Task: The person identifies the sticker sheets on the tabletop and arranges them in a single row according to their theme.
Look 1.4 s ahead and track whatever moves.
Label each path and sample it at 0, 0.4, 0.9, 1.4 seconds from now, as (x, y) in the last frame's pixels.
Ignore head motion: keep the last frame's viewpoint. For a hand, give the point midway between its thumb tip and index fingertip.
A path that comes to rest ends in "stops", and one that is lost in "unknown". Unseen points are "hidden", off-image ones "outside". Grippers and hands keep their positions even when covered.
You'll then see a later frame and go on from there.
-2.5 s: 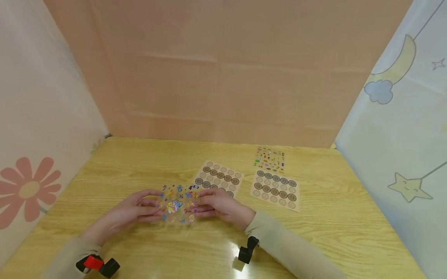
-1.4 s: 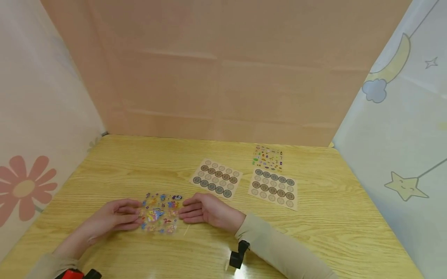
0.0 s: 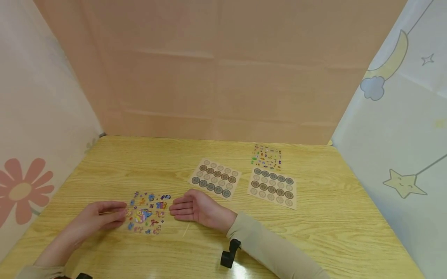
left hand: (125, 213) (123, 214) (120, 214) (132, 201)

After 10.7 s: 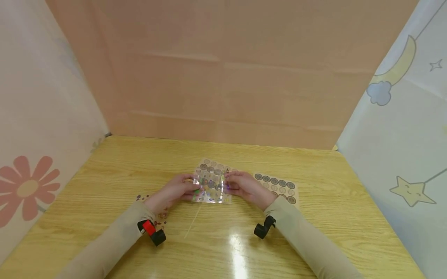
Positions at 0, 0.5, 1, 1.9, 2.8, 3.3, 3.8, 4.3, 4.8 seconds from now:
clear sticker sheet with small colorful icons: (211, 186) (207, 195) (201, 212) (193, 216) stops
left hand: (201, 186) (197, 198) (186, 216) (175, 217) (169, 209) stops
right hand: (228, 180) (227, 191) (220, 207) (218, 205) (217, 208) stops

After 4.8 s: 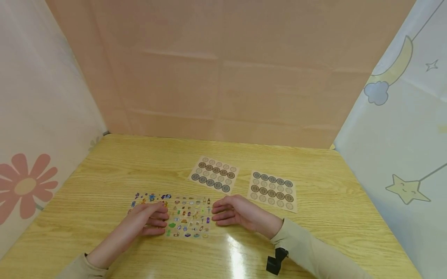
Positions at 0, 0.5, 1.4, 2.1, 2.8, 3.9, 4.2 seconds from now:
left hand: (166, 210) (167, 210) (169, 206) (186, 184) (192, 169) stops
right hand: (218, 207) (218, 210) (219, 208) (233, 179) (242, 164) (245, 162) (246, 161)

